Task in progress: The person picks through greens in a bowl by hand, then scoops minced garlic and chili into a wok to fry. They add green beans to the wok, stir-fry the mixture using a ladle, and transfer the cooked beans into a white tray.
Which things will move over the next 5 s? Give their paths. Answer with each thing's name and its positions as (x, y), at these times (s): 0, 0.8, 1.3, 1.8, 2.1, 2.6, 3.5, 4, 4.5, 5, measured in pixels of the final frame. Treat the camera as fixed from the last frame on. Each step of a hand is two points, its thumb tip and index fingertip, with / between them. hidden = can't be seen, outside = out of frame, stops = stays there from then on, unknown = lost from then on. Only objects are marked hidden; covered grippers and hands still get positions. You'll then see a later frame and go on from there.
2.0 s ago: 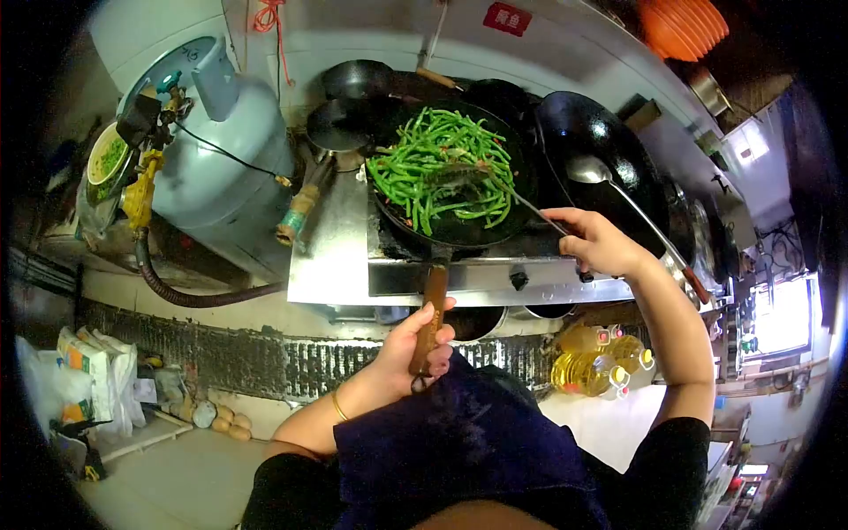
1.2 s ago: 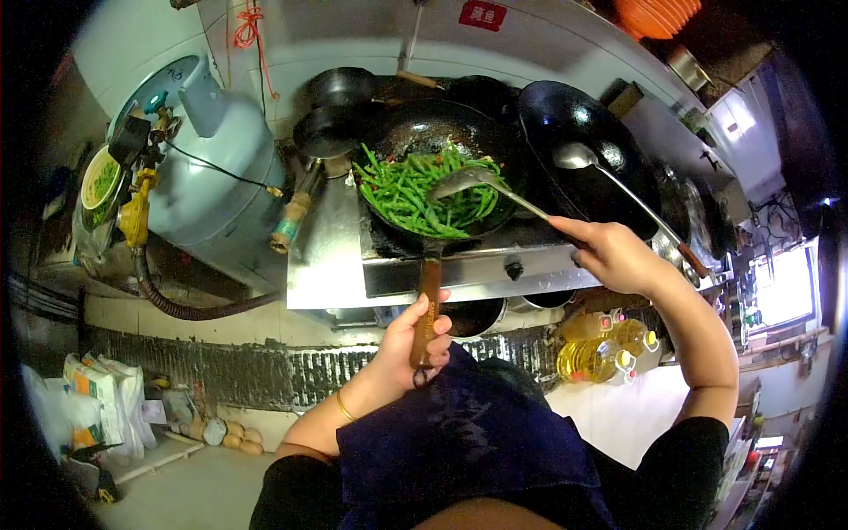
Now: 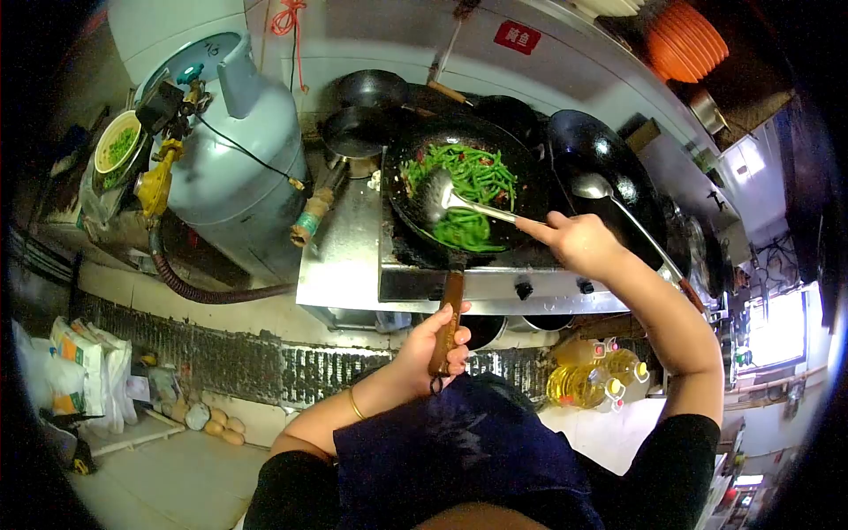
black wok with wooden handle: (461, 188) (467, 188) (457, 190) (462, 188) (475, 185) (473, 187) (487, 185) (474, 183) (473, 184) (480, 184)
slotted metal ladle: (480, 208) (532, 214) (456, 179) (563, 204) (565, 240) (555, 177) (572, 244) (561, 176) (500, 177) (586, 238)
green beans with chili: (464, 188) (459, 182) (453, 184) (464, 190) (476, 189) (460, 176) (479, 198) (455, 179) (455, 197) (473, 200)
right hand: (561, 243)/(526, 219) (592, 262)/(573, 235) (512, 211)/(487, 187) (615, 260)/(596, 229) (617, 283)/(597, 256) (570, 228)/(564, 198) (629, 294)/(607, 264) (590, 224)/(577, 200) (550, 225)/(530, 194) (638, 277)/(621, 252)

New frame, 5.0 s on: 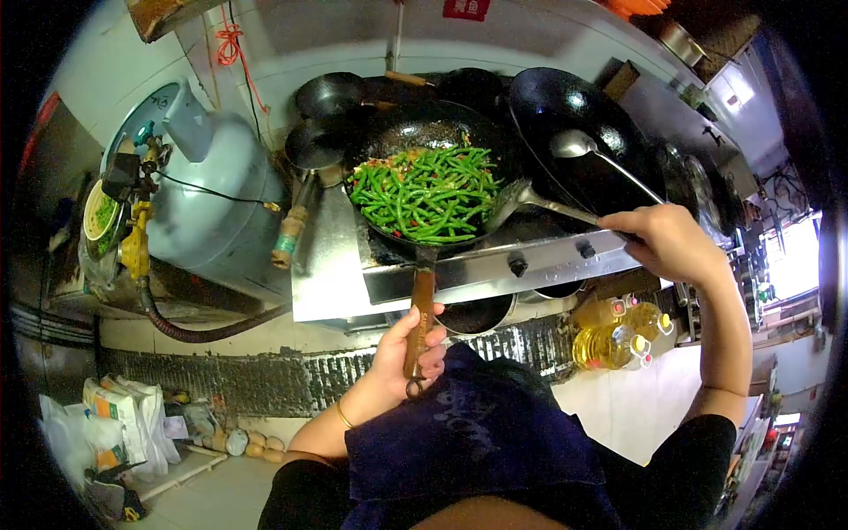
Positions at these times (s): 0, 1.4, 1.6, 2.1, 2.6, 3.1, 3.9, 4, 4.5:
black wok with wooden handle: (431, 174) (400, 187) (399, 188) (418, 182) (424, 181) stops
slotted metal ladle: (556, 208) (415, 162) (461, 169) (526, 203) (502, 176) (493, 167) (491, 155) (472, 175) (522, 192)
right hand: (625, 243)/(600, 217) (464, 191)/(447, 170) (533, 211)/(502, 186) (575, 285)/(564, 245) (526, 232)/(516, 200) (526, 222)/(514, 190) (513, 195)/(505, 171) (505, 212)/(494, 187) (597, 237)/(570, 209)

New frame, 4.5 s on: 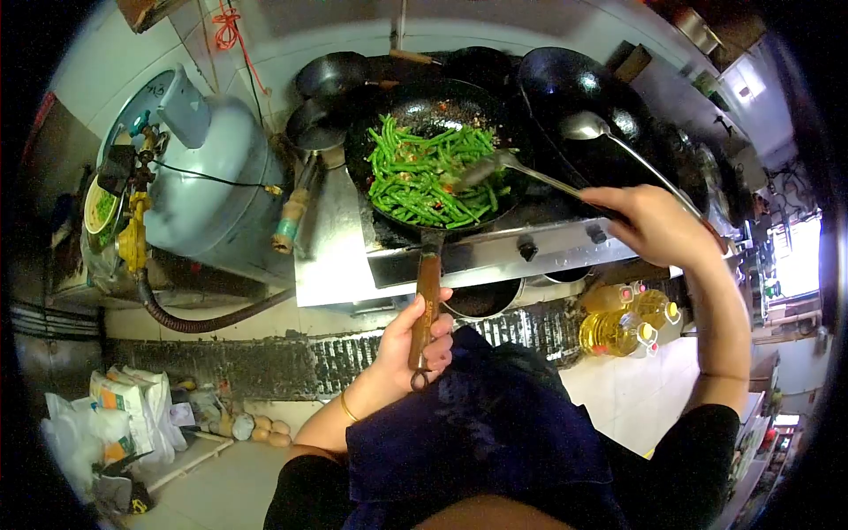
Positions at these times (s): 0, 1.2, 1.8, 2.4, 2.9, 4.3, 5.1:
slotted metal ladle: (537, 175) (504, 145) (539, 141) (507, 174) (466, 131) (488, 142) (451, 183)
green beans with chili: (431, 172) (433, 161) (440, 159) (418, 143) (415, 151) (407, 155) (436, 166)
right hand: (614, 226)/(587, 194) (586, 181)/(544, 157) (622, 180)/(586, 156) (563, 220)/(543, 191) (497, 174)/(483, 146) (515, 191)/(505, 164) (543, 212)/(497, 187)

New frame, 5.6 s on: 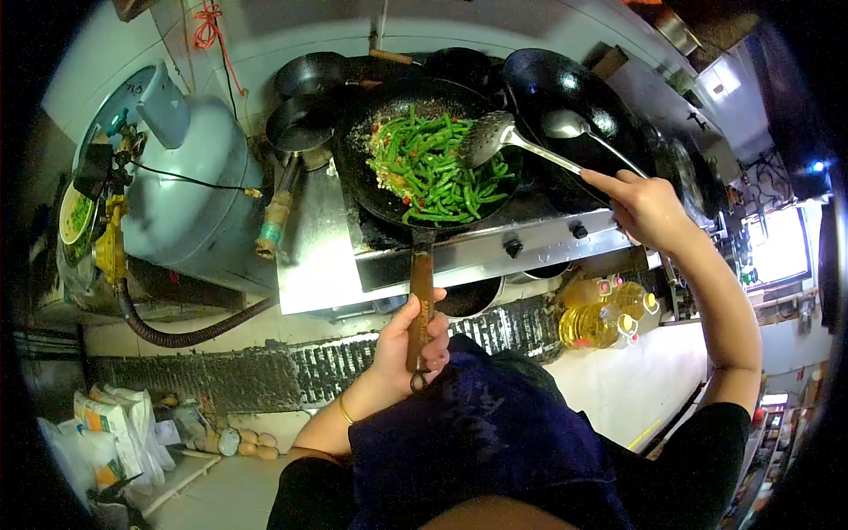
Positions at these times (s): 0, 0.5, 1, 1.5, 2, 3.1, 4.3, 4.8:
slotted metal ladle: (541, 151) (509, 173) (402, 142) (507, 157) (550, 211) (497, 175) (547, 148) (484, 143)
green beans with chili: (435, 166) (415, 155) (406, 154) (416, 170) (427, 170) (419, 159) (445, 172) (440, 177)
left hand: (412, 297)/(441, 294) (410, 297)/(440, 294) (413, 299)/(436, 297) (411, 298)/(434, 298) (408, 298)/(436, 296) (403, 316)/(417, 290) (384, 335)/(423, 314) (400, 316)/(412, 300)
right hand: (625, 203)/(593, 175) (579, 215)/(552, 189) (470, 172)/(437, 147) (566, 224)/(543, 187) (620, 262)/(596, 231) (574, 214)/(549, 194) (616, 194)/(596, 167) (546, 200)/(539, 169)

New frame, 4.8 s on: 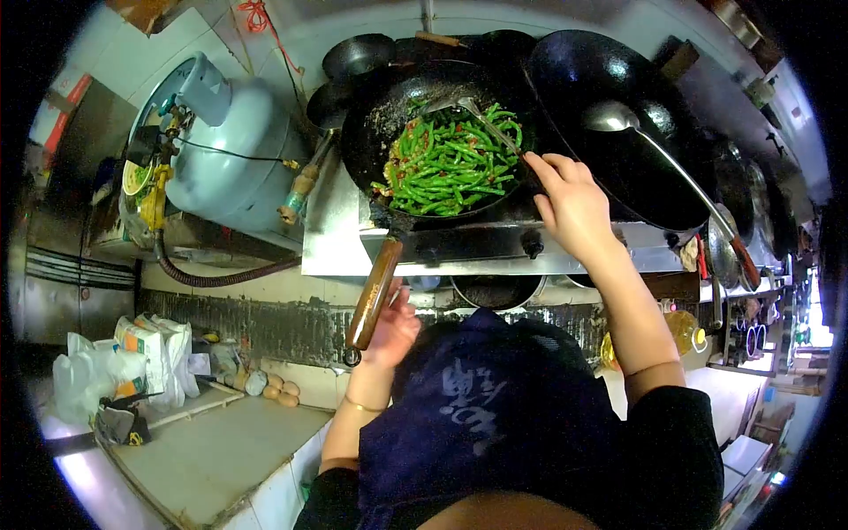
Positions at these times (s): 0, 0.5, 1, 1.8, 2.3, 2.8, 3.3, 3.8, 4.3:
black wok with wooden handle: (437, 143) (437, 143) (437, 143) (429, 143) (445, 260) (635, 510) (677, 529) outside outside
slotted metal ladle: (493, 129) (504, 143) stops
green beans with chili: (450, 162) (450, 162) (450, 162) (441, 164) (450, 280) (626, 516) outside outside outside
black stove knob: hidden (426, 248) (429, 255) (408, 258) hidden hidden hidden hidden hidden
left hand: (380, 295)/(398, 282) (436, 256)/(421, 272) (430, 269)/(417, 273) (380, 274)/(405, 277) (446, 445)/(461, 434) outside outside outside outside
right hand: (545, 197)/(536, 159) (577, 302)/(576, 280) (579, 327)/(582, 310) (355, 295)/(363, 280) (422, 446)/(451, 402) outside/(537, 529) outside outside outside

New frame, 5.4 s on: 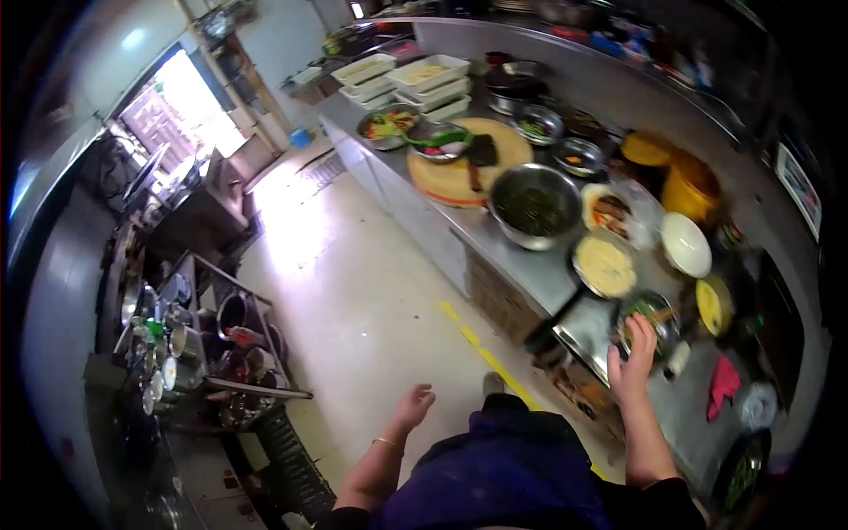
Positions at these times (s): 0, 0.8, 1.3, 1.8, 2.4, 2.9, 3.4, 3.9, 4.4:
empty white plastic tray: hidden hidden (437, 67) (437, 67) (438, 66) (422, 52) (412, 43) (390, 38) (307, 147)
left hand: (428, 399)/(424, 392) (285, 305)/(286, 308) (295, 179)/(296, 181) (334, 114)/(331, 115) (339, 114)/(344, 110) (338, 116)/(343, 114) (340, 118)/(336, 120) (337, 119)/(337, 121) (327, 124)/(329, 140)
right hand: (615, 349)/(627, 323) (343, 164)/(339, 156) (372, 79)/(371, 74) (404, 60)/(407, 57) (429, 69)/(432, 70) (420, 34)/(425, 36) (405, 37)/(405, 35) (377, 34)/(376, 31) (254, 146)/(254, 145)

